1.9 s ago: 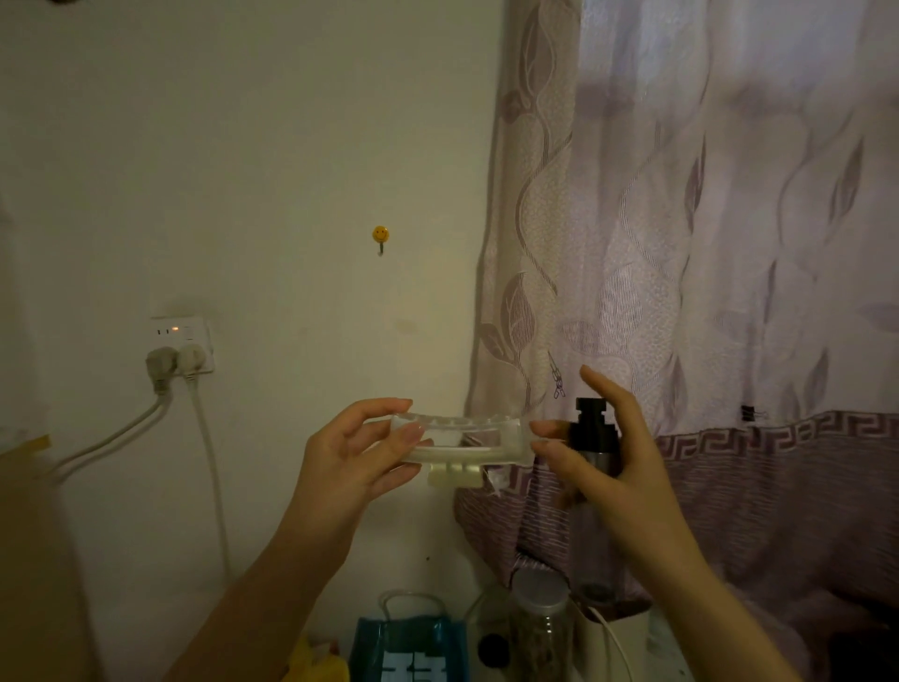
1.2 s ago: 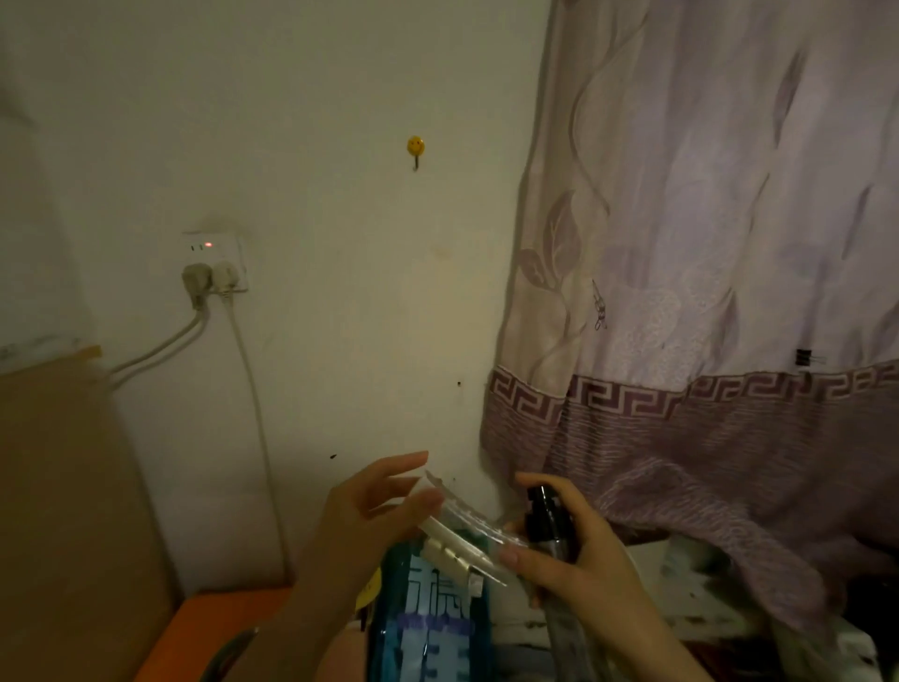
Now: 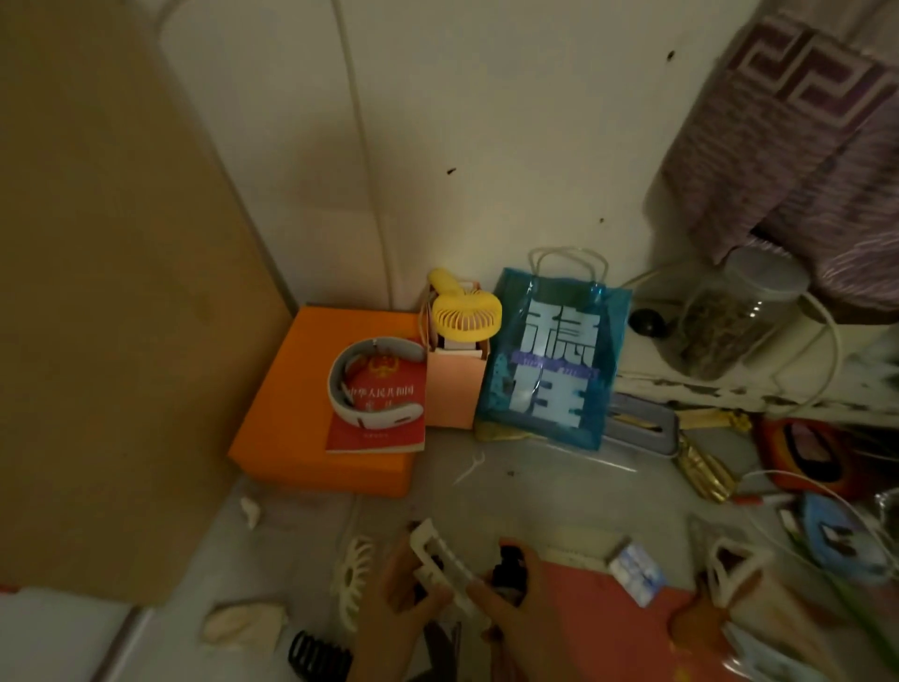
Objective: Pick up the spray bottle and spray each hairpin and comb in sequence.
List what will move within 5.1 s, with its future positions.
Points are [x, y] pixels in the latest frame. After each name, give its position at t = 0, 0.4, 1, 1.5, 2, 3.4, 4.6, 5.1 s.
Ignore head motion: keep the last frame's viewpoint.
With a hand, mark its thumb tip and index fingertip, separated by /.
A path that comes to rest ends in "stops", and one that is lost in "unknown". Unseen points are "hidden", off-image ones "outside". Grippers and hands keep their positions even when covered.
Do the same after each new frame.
clear spray bottle with black pump: [507, 619] [481, 644] [481, 674] [456, 644] [498, 651] outside outside outside
translucent rectangular hair claw: [444, 565] [430, 585] [436, 605] [422, 571] [423, 563] [442, 572] stops
pale blue star-shaped hair claw: [770, 658] [770, 658] [770, 658] [770, 658] [770, 658] [770, 658] [754, 643] [806, 549]
left hand: [453, 590]/[432, 531] [436, 603]/[418, 547] [436, 610]/[421, 551] [400, 585]/[392, 544] [429, 574]/[414, 529] outside/[827, 661] [794, 667]/[729, 600] outside/[837, 506]
right hand: [458, 588]/[492, 545] [444, 604]/[475, 566] [434, 630]/[469, 595] [415, 601]/[440, 570] [453, 603]/[491, 564] outside outside/[875, 667] outside/[869, 525]

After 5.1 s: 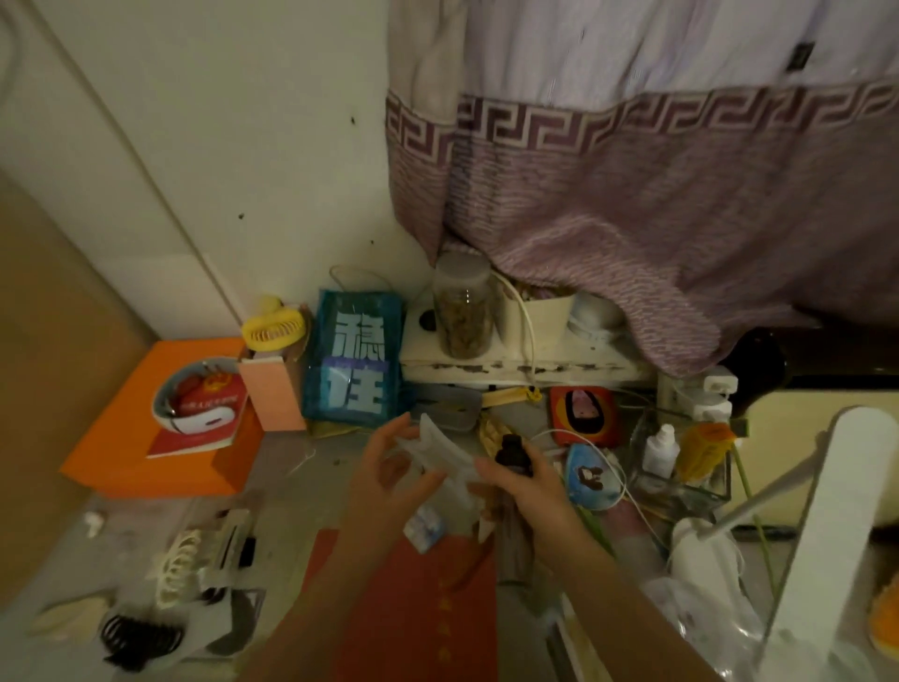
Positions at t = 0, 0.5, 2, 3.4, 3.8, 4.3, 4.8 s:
clear spray bottle with black pump: [514, 509] [508, 427] outside outside outside outside [616, 59]
pale blue star-shaped hair claw: [444, 464] [436, 364] outside outside outside outside outside
left hand: [447, 468]/[417, 420] [428, 370]/[397, 291] outside outside outside outside outside
right hand: [470, 465]/[495, 441] [469, 377]/[484, 354] outside outside outside outside outside

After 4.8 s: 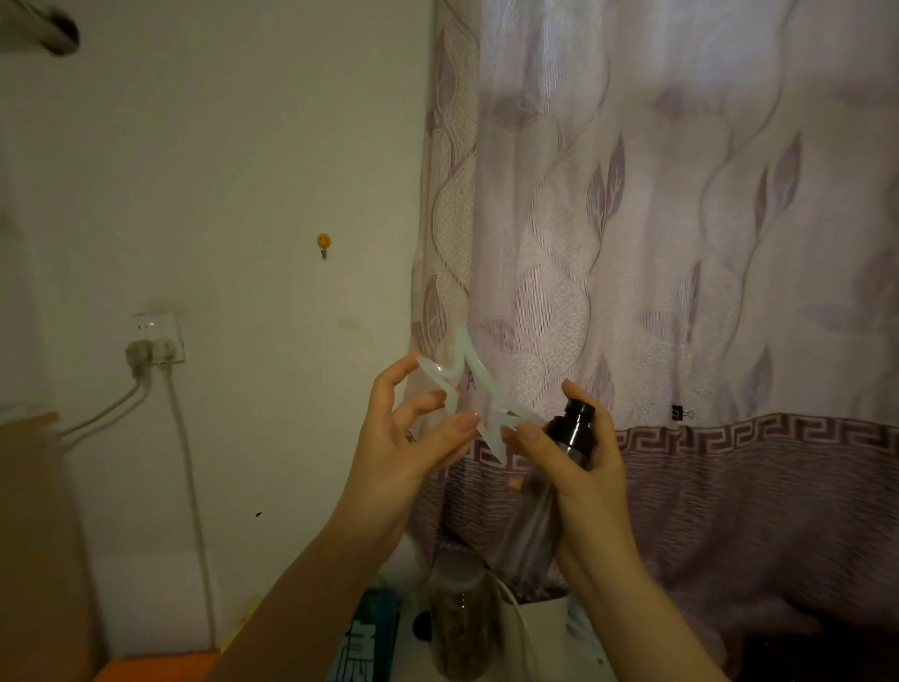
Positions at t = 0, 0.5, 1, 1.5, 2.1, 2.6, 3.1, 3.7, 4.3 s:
clear spray bottle with black pump: [545, 499] [554, 493] [569, 487] [572, 483] [591, 498] [580, 513] [580, 520] [535, 628] outside
pale blue star-shaped hair claw: [475, 397] [476, 405] [489, 430] [483, 439] [456, 417] [453, 418] [462, 448] [447, 562] outside
left hand: [476, 424]/[436, 353] [482, 444]/[445, 373] [467, 422]/[463, 359] [455, 416]/[460, 396] [421, 397]/[422, 380] [419, 402]/[420, 382] [424, 431]/[427, 411] [409, 550]/[412, 533] outside
right hand: [518, 433]/[552, 377] [527, 429]/[550, 382] [530, 430]/[552, 379] [529, 435]/[547, 375] [546, 447]/[575, 395] [537, 448]/[560, 424] [535, 469]/[578, 386] [490, 566]/[520, 501] outside

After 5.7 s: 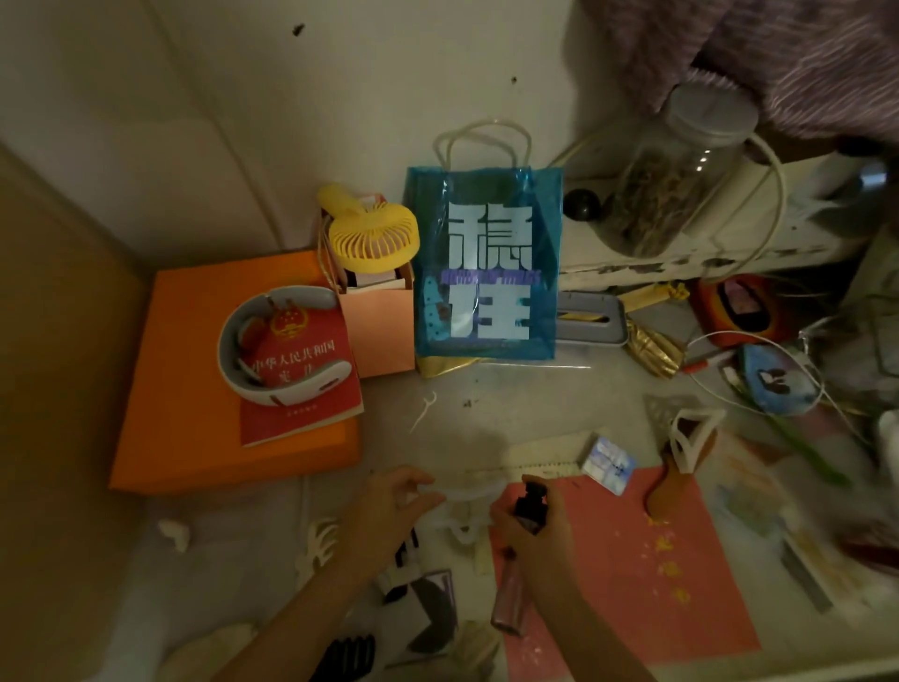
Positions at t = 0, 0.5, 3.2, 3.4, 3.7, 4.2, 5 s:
clear spray bottle with black pump: [520, 560] [521, 547] [805, 519] [785, 524] [802, 519] [852, 463] outside
cream triangular hair claw: [692, 436] [692, 436] [725, 425] [715, 426] [721, 422] [793, 400] outside
left hand: [442, 493]/[438, 482] [449, 483]/[446, 469] [730, 456]/[689, 391] [717, 451]/[684, 399] [720, 447]/[692, 397] [763, 426]/[765, 364] outside
right hand: [495, 512]/[513, 483] [495, 497]/[517, 472] [758, 478]/[774, 437] [744, 488]/[757, 452] [753, 473]/[769, 439] [809, 405]/[825, 372] outside

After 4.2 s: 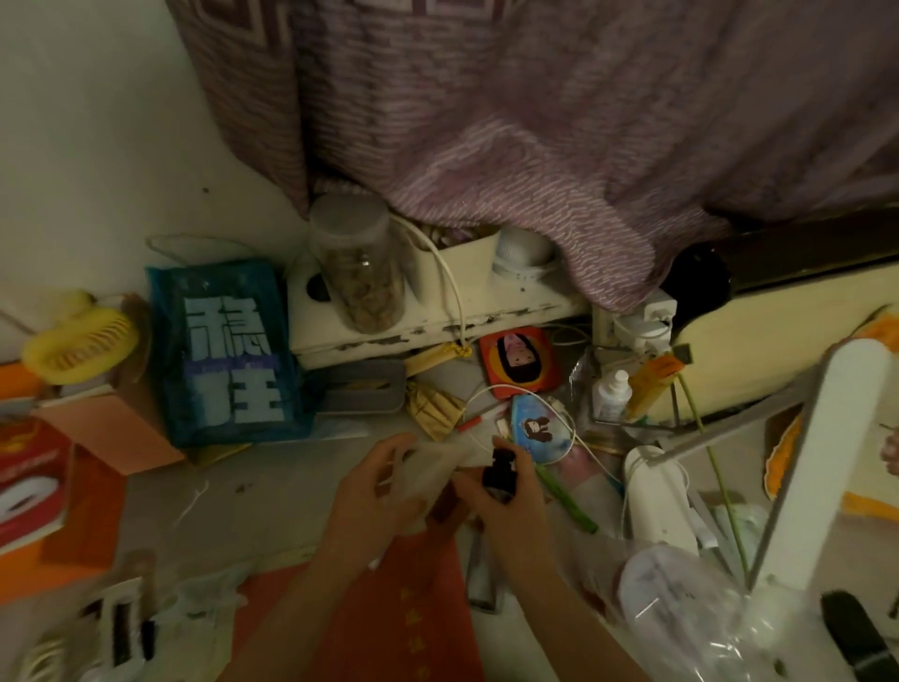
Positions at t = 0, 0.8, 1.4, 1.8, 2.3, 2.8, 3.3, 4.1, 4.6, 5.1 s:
clear spray bottle with black pump: [492, 532] [440, 407] hidden hidden hidden hidden hidden hidden hidden hidden
cream triangular hair claw: [426, 478] [290, 337] hidden hidden hidden hidden hidden hidden hidden hidden
left hand: [427, 501]/[420, 442] [327, 419]/[299, 256] unknown
right hand: [457, 478]/[484, 441] [365, 273]/[411, 202] unknown

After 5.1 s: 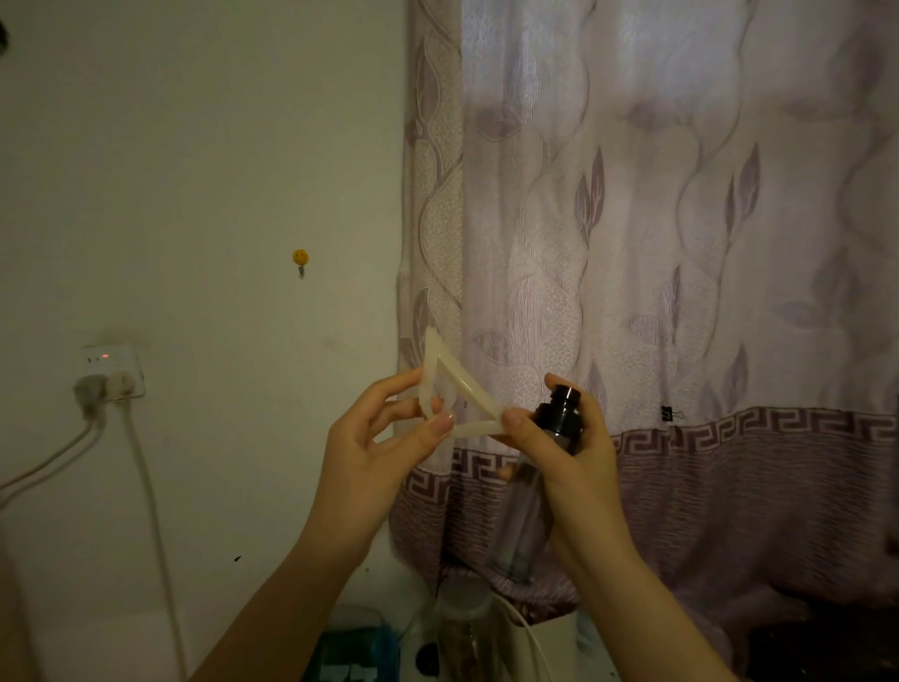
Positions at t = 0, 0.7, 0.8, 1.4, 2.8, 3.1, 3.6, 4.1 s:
clear spray bottle with black pump: [537, 485] [566, 457] [570, 453] [554, 442] [545, 504] [526, 532] [455, 660] outside
cream triangular hair claw: [454, 394] [455, 453] [455, 459] [460, 454] [436, 452] [430, 517] [358, 664] outside
left hand: [448, 422]/[435, 370] [442, 447]/[446, 381] [443, 456]/[452, 394] [446, 461]/[458, 424] [419, 471]/[424, 427] [414, 512]/[425, 471] [360, 673]/[351, 635] outside
right hand: [507, 420]/[533, 372] [500, 428]/[506, 372] [505, 428]/[504, 369] [496, 409]/[506, 355] [500, 450]/[530, 388] [471, 489]/[500, 408] [392, 619]/[414, 555] outside

